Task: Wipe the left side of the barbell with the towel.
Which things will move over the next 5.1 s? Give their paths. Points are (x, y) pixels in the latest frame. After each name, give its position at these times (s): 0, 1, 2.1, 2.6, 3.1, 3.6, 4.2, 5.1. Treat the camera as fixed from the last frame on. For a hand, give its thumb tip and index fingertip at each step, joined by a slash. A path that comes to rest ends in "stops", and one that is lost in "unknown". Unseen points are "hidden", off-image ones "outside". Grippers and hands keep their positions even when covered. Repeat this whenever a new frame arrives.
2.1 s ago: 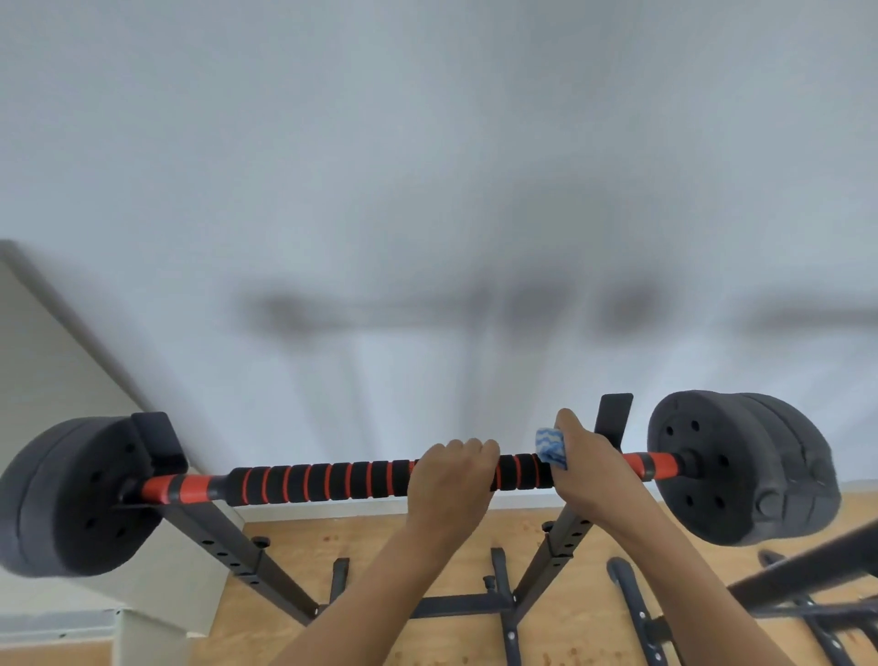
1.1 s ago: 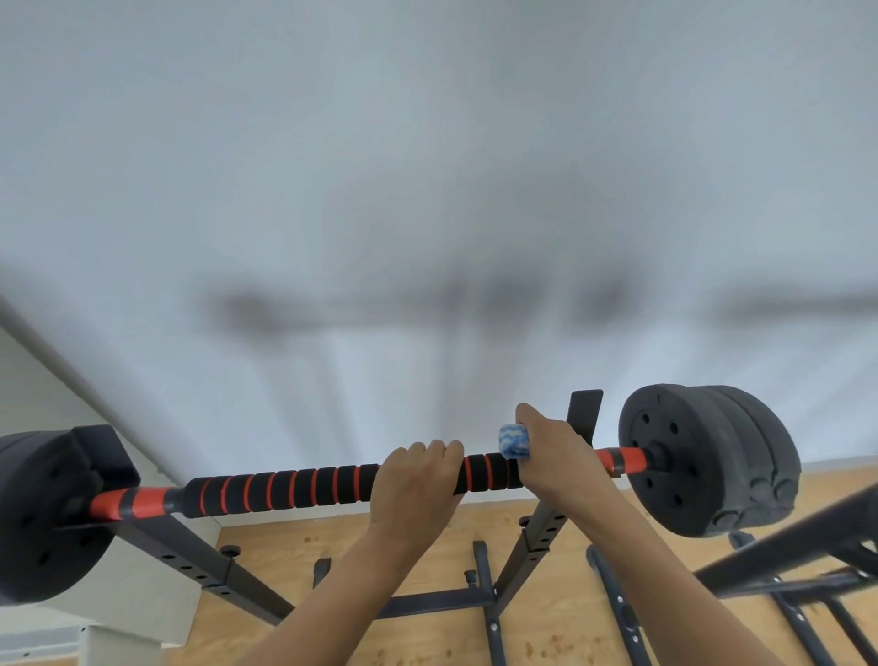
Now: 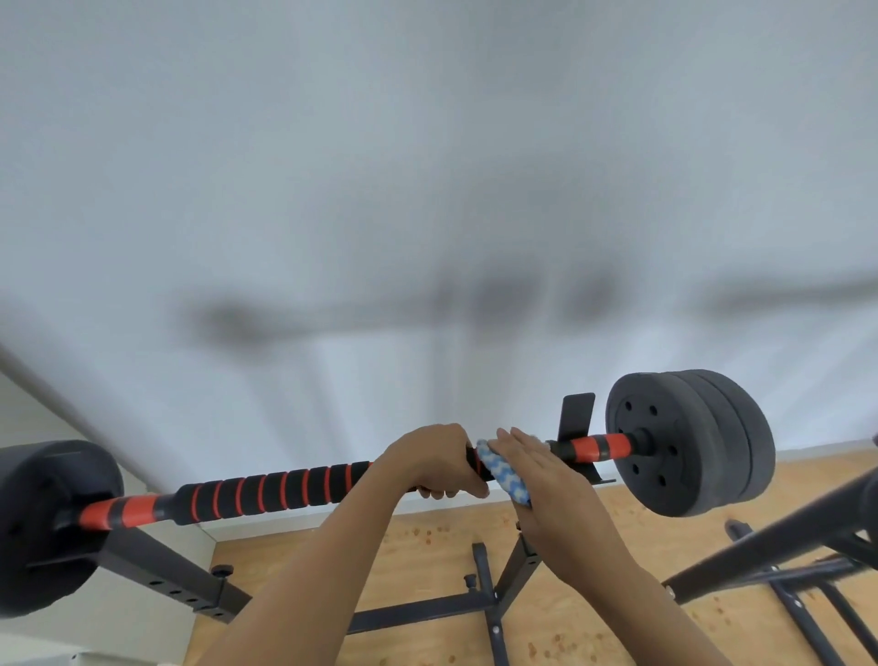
blue and white zigzag towel: (503, 472) (524, 446) (537, 490) (549, 503) (609, 412) (608, 436) (610, 426) (581, 455)
black and red barbell with six plates: (365, 481) (389, 531) (407, 527) (398, 524) (397, 523) (400, 532) (396, 521) (388, 515)
left hand: (482, 487)/(465, 481) (485, 481)/(483, 461) (482, 483)/(474, 465) (484, 479)/(478, 464) (497, 485)/(478, 466) (479, 490)/(473, 457) (497, 486)/(482, 455) (503, 483)/(491, 453)
right hand: (511, 480)/(493, 425) (532, 449)/(520, 460) (556, 497)/(542, 477) (558, 498)/(552, 484) (617, 440)/(626, 410) (620, 473)/(626, 437) (642, 434)/(644, 417) (603, 459)/(602, 436)

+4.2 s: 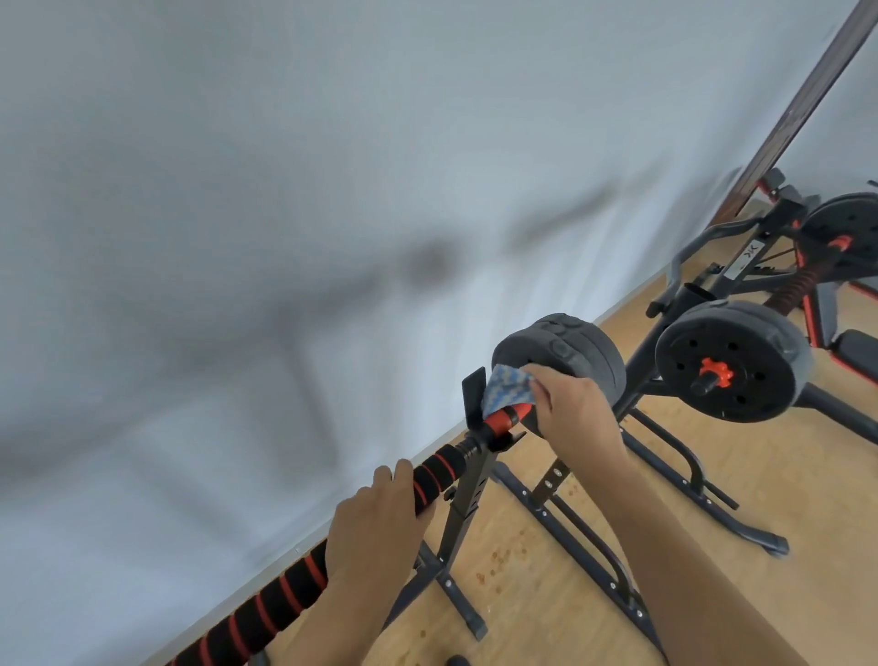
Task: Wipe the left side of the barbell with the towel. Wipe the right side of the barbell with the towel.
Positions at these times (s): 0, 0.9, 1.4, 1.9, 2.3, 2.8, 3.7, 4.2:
blue and white zigzag towel: (506, 389) (491, 422) (505, 414) (600, 521) outside outside outside outside
black and red barbell with six plates: (329, 560) (332, 543) (320, 551) (321, 557) (664, 376) stops
left hand: (439, 491)/(411, 470) (440, 484)/(417, 462) (426, 480)/(410, 459) (415, 515)/(414, 466) outside/(805, 653) outside outside outside
right hand: (534, 385)/(528, 369) (510, 418)/(501, 398) (525, 400)/(510, 393) (637, 506)/(611, 495) outside outside outside outside

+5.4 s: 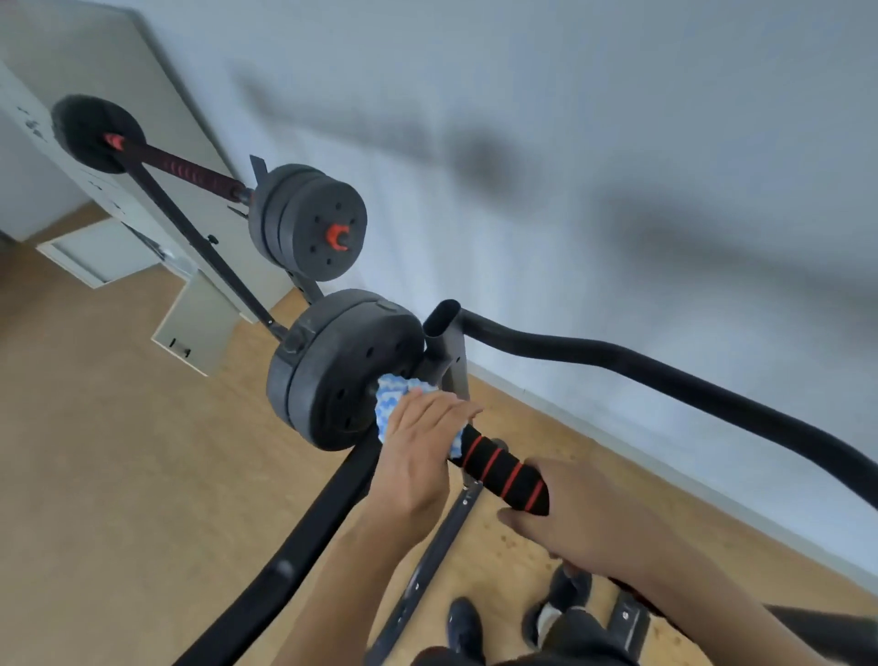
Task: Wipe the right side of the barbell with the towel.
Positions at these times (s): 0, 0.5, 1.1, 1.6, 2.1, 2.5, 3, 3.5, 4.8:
blue and white zigzag towel: (401, 402) (419, 412) (415, 402) (385, 402) (388, 438) (393, 452) (375, 486) (351, 489) (465, 509)
black and red barbell with four plates: (604, 542) (602, 530) (605, 531) (630, 563) (603, 598) (613, 615) (602, 649) outside (542, 638)
left hand: (440, 443)/(475, 405) (462, 472)/(496, 426) (432, 465)/(478, 417) (396, 462)/(440, 422) (375, 480)/(410, 420) (393, 510)/(448, 456) (357, 534)/(434, 497) (347, 548)/(406, 496) (410, 481)/(402, 496)
right hand: (496, 513)/(511, 491) (496, 504)/(521, 490) (498, 513)/(516, 487) (505, 511)/(533, 478) (498, 544)/(524, 513) (478, 568)/(531, 544) (458, 604)/(492, 547) outside/(519, 650) (437, 518)/(458, 530)

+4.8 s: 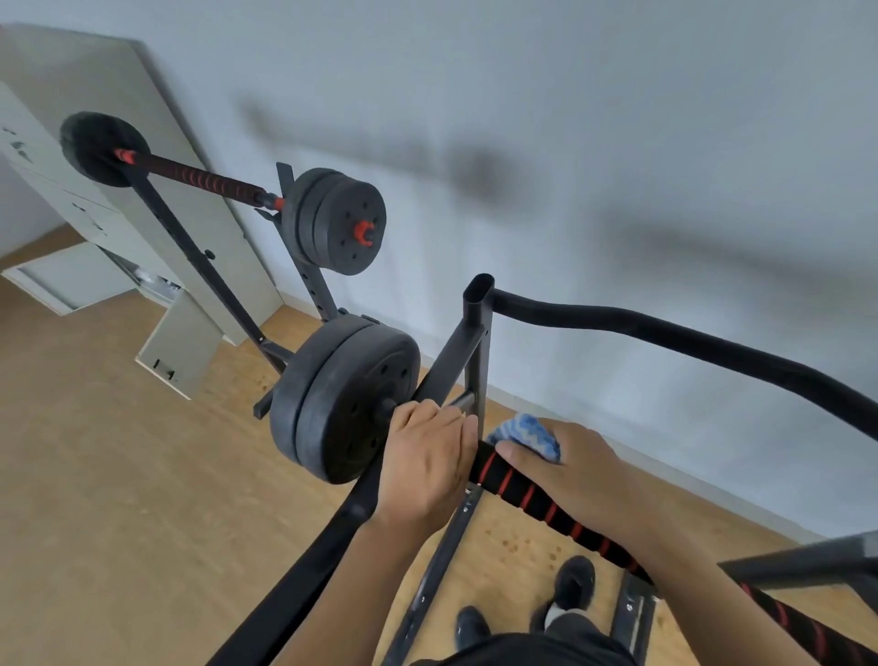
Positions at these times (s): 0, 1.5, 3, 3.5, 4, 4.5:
blue and white zigzag towel: (528, 435) (530, 429) (539, 394) (541, 386) (573, 386) (564, 407)
black and red barbell with four plates: (604, 545) (621, 493) (649, 457) (669, 458) (669, 465) (683, 477)
left hand: (468, 426)/(461, 441) (491, 373)/(484, 369) (504, 353)/(486, 376) (514, 351)/(497, 370) (520, 344)/(503, 374) (514, 379)/(498, 394)
right hand: (506, 442)/(520, 458) (530, 422)/(526, 402) (531, 395)/(526, 368) (549, 382)/(534, 362) (580, 385)/(560, 376) (547, 410)/(546, 395)

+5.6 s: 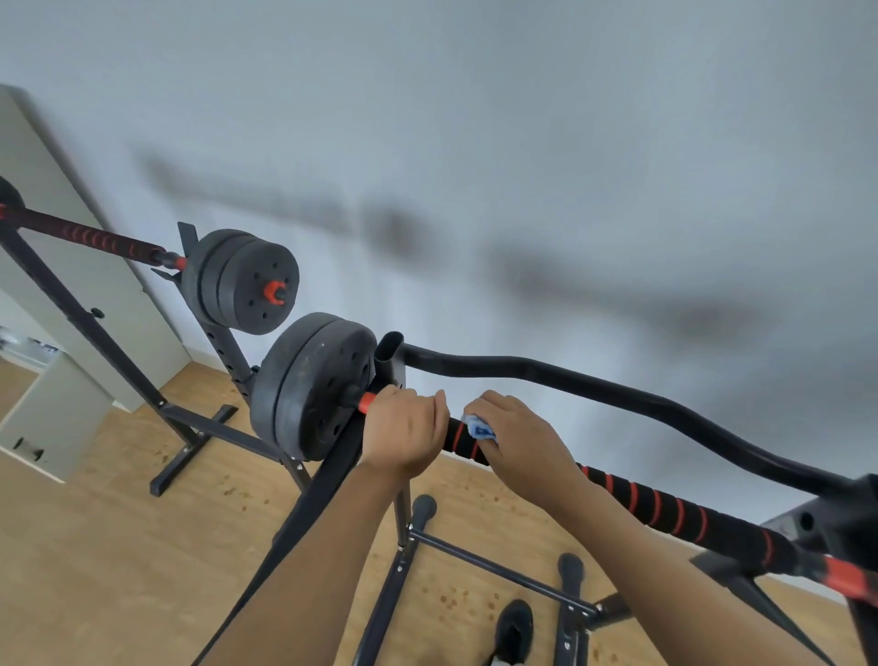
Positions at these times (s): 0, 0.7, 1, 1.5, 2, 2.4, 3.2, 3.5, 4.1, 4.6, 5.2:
blue and white zigzag towel: (479, 428) (490, 435) (480, 425) (481, 414) (476, 425) (469, 428) (468, 437) (473, 448) (483, 473) (468, 464) (478, 445)
black and red barbell with four plates: (583, 482) (591, 470) (587, 477) (590, 482) (585, 496) (581, 506) (576, 525) (582, 526) stops
left hand: (421, 416)/(424, 426) (434, 397)/(451, 365) (432, 406)/(445, 366) (440, 409)/(457, 366) (445, 406)/(431, 408) (440, 427)/(424, 433) (427, 441)/(421, 431) (421, 445)/(425, 427) (451, 474)/(449, 471) (452, 481)/(449, 467) (448, 487)/(450, 462)
right hand: (474, 426)/(469, 422) (481, 451)/(472, 413) (474, 427)/(466, 407) (466, 418)/(467, 408) (457, 426)/(461, 424) (457, 431)/(459, 431) (453, 451)/(463, 451) unknown

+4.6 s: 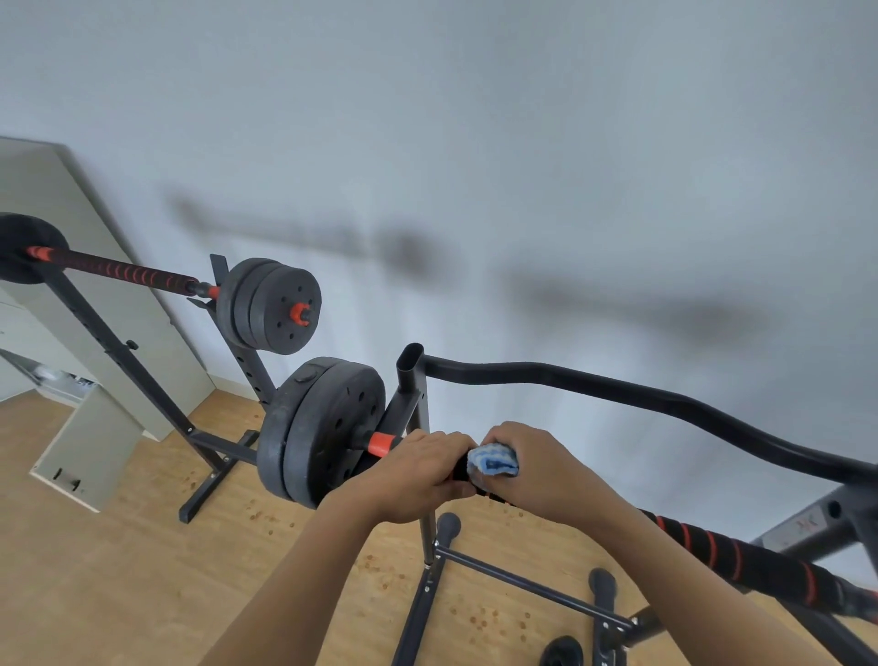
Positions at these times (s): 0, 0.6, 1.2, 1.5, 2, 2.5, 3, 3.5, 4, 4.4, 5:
blue and white zigzag towel: (492, 461) (501, 444) (516, 445) (510, 469) (507, 450) (492, 471) (489, 490) (495, 486) (502, 485) (493, 476) (489, 492)
black and red barbell with four plates: (615, 519) (610, 519) (615, 520) (607, 518) (605, 519) (603, 535) (604, 551) (601, 557) (601, 532) (601, 521) (599, 514)
left hand: (479, 480)/(474, 467) (475, 486)/(475, 462) (474, 488)/(481, 460) (480, 489)/(485, 462) (480, 487)/(479, 461) (473, 488)/(453, 483) (465, 511)/(454, 499) (475, 505)/(466, 498) (482, 503)/(475, 479) (473, 491)/(459, 477) (483, 489)/(465, 475)
right hand: (467, 473)/(481, 459) (486, 447)/(496, 450) (499, 443)/(507, 456) (486, 475)/(498, 466) (484, 458)/(509, 462) (475, 478)/(497, 473) (472, 502)/(496, 497) (476, 493)/(490, 486) (481, 491)/(503, 480) (473, 481)/(497, 477) (472, 493)/(496, 477)

